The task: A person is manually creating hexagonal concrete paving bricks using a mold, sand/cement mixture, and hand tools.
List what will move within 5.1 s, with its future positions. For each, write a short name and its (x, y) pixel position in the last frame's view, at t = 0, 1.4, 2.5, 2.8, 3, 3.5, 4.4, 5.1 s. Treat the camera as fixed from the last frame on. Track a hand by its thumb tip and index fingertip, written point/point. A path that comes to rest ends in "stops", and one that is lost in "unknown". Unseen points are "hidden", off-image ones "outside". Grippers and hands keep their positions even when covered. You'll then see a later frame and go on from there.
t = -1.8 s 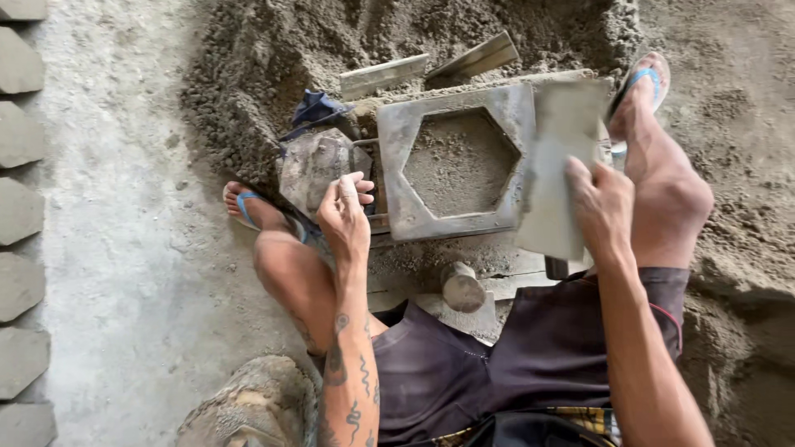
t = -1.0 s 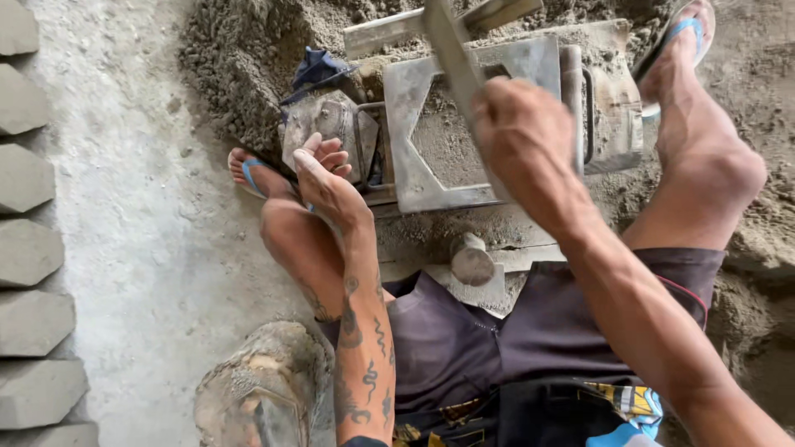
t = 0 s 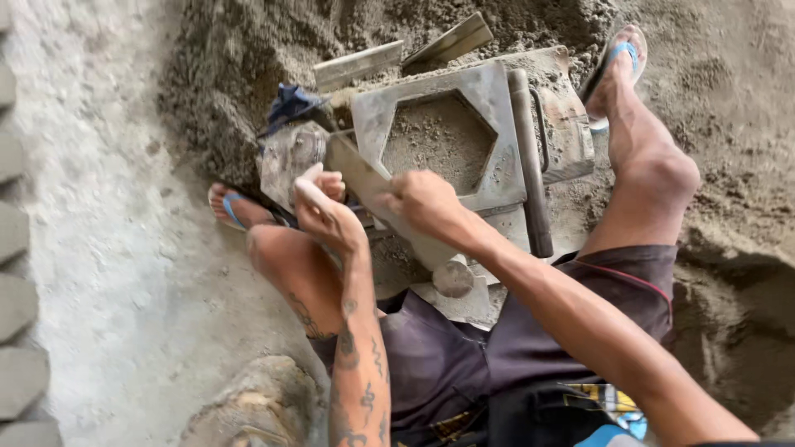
flat metal scraper plate: (388, 201) (587, 333) (740, 171) (569, 134) (569, 138) (461, 106) (479, 150) (528, 133)
left hand: (299, 182)/(320, 168) (731, 278)/(716, 277) (393, 148)/(374, 117) (396, 146)/(375, 115) (398, 146)/(377, 114) (318, 172)/(316, 124) (353, 147)/(349, 117) (370, 148)/(360, 115)
right hand: (392, 197)/(393, 198) (594, 333)/(583, 330) outside/(785, 203) (554, 161)/(566, 139) (547, 162)/(567, 143) (458, 134)/(468, 138) (476, 155)/(512, 177) (524, 134)/(554, 160)

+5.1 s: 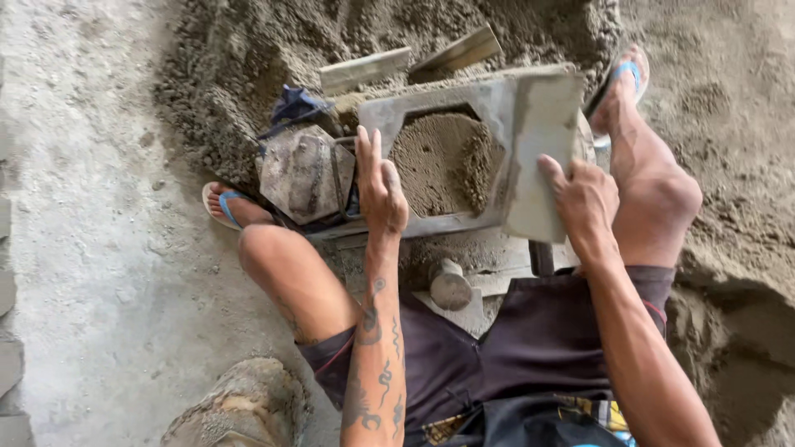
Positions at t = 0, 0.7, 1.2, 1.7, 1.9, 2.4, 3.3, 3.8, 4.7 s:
flat metal scraper plate: (544, 155) (482, 109) (792, 248) (646, 363) (579, 365) (583, 357) (767, 253) (609, 188) (562, 185)
left hand: (388, 164)/(377, 128) (366, 184)/(357, 147) (707, 211)/(692, 130) (707, 364)/(666, 318) (704, 356)/(664, 322) (697, 349)/(658, 316) (726, 229)/(725, 200) (543, 185)/(532, 181) (391, 172)/(377, 136)
right hand: (541, 157)/(568, 183) (483, 121)/(502, 139) outside/(788, 251) (638, 354)/(624, 354) (577, 361)/(571, 359) (582, 347)/(579, 345) (735, 259)/(739, 274) (585, 205)/(589, 216) (535, 205)/(538, 192)

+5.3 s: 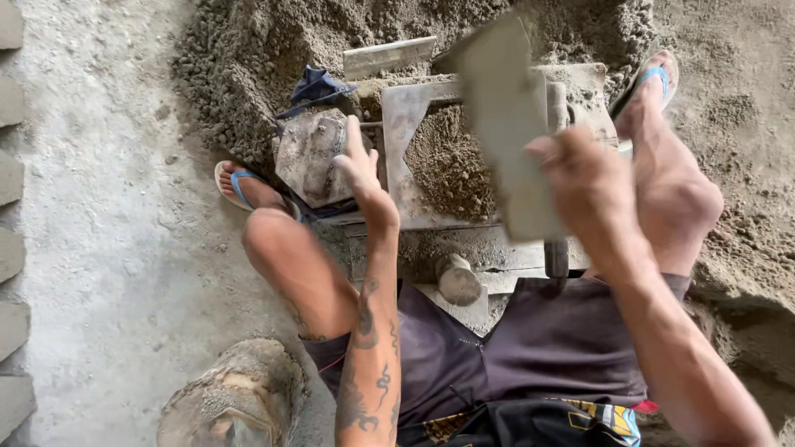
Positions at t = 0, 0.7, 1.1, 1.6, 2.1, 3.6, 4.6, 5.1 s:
flat metal scraper plate: (509, 127) (575, 129) (526, 134) (531, 147) (523, 151) (782, 370) (724, 361) (724, 361)
left hand: (337, 164)/(347, 114) (417, 149)/(409, 109) (414, 146)/(407, 106) (431, 128)/(420, 90) (434, 129)/(414, 91) (755, 307)/(703, 298) outside (415, 157)/(370, 139)
right hand: (547, 155)/(561, 156) (579, 140)/(595, 169) (538, 148)/(545, 175) (539, 153)/(545, 172) (526, 160)/(531, 186) (722, 381)/(701, 380) unknown

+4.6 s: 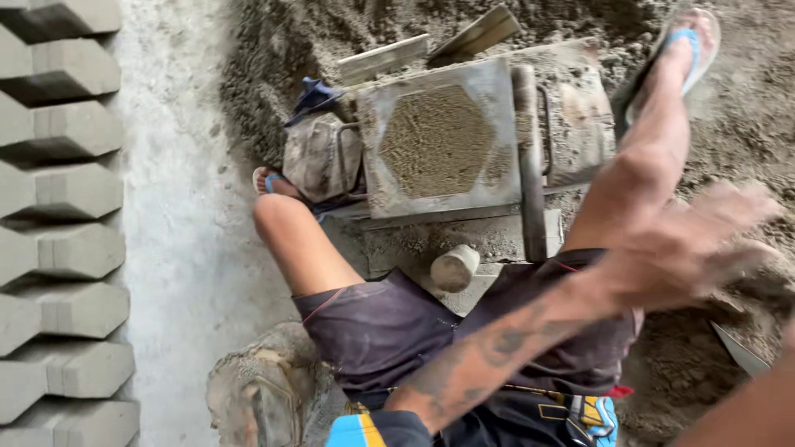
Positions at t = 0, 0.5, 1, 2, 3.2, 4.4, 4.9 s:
hexagonal press lid with handle: (322, 156) (322, 156) (322, 156) (322, 156) (310, 158) (422, 140) (426, 143)
left hand: (763, 258)/(776, 178) (355, 156)/(327, 142) (346, 132)/(306, 98) (443, 176)/(429, 115) (321, 161)/(298, 160) (421, 160)/(415, 124) (428, 160)/(420, 127)

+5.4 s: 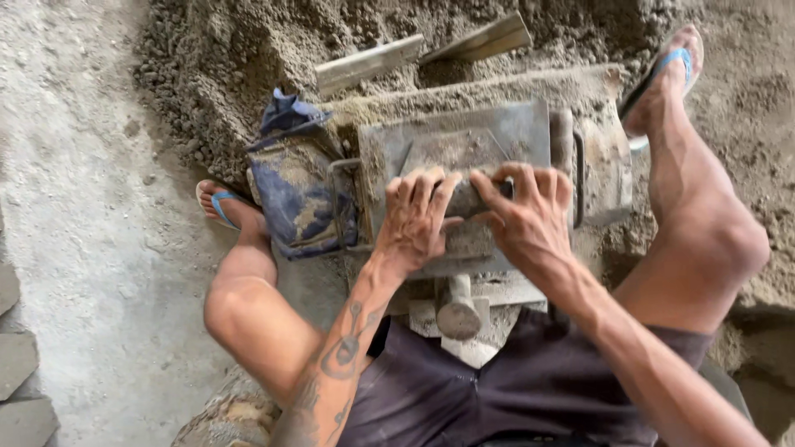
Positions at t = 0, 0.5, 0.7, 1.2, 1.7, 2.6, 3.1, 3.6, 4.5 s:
metal tamping rod: (562, 168) (562, 168) (552, 195) (469, 218) (518, 180) (512, 228) (501, 322) (520, 207) (502, 237)
left hand: (462, 216)/(454, 172) (387, 188)/(341, 170) (385, 196)/(317, 184) (392, 193)/(322, 186) (388, 217)/(319, 197) (387, 205)/(315, 186) (387, 204)/(311, 187) (390, 202)/(318, 186) (388, 199)/(320, 180)
right hand: (479, 213)/(473, 170) (555, 214)/(569, 210) (563, 223)/(545, 253) (478, 263)/(478, 305) (530, 265)/(510, 312) (512, 260)/(508, 311) (507, 355)/(517, 405) (529, 216)/(503, 264) (508, 268)/(498, 315)

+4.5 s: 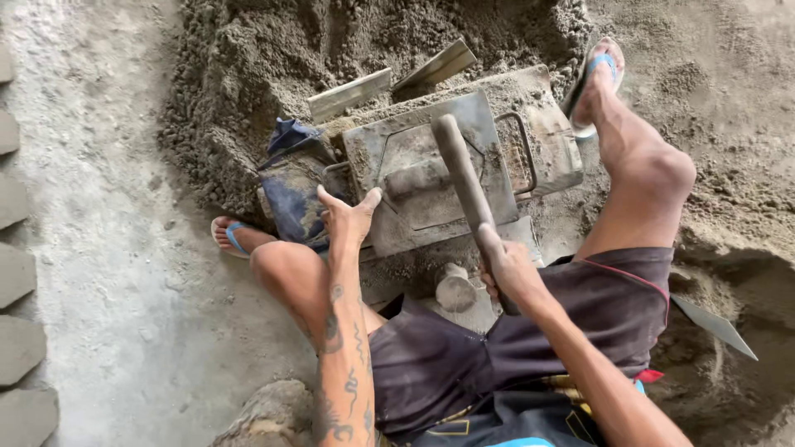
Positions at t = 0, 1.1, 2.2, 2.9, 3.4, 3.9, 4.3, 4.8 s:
square metal brick mold with hexagonal cavity: (430, 174) (430, 174) (430, 174) (438, 215) (466, 298) (460, 284) (464, 293) (448, 262)
hexagonal press lid with handle: (425, 175) (425, 175) (425, 175) (438, 217) (465, 301) stops
metal tamping rod: (476, 211) (467, 212) (556, 133) (566, 154) stops
left hand: (377, 193)/(320, 188) (379, 196)/(323, 195) (372, 186)/(317, 190) (330, 220)/(333, 221) (360, 285)/(381, 315) (381, 304)/(374, 294) (388, 293)/(391, 301) (410, 266)/(408, 279)
right hand: (480, 224)/(480, 270) (476, 234)/(475, 274) (565, 166)/(572, 203) (514, 140)/(512, 156) (543, 233)/(540, 247) (523, 248)/(522, 265) (520, 255)/(524, 268) (501, 239)/(507, 241)

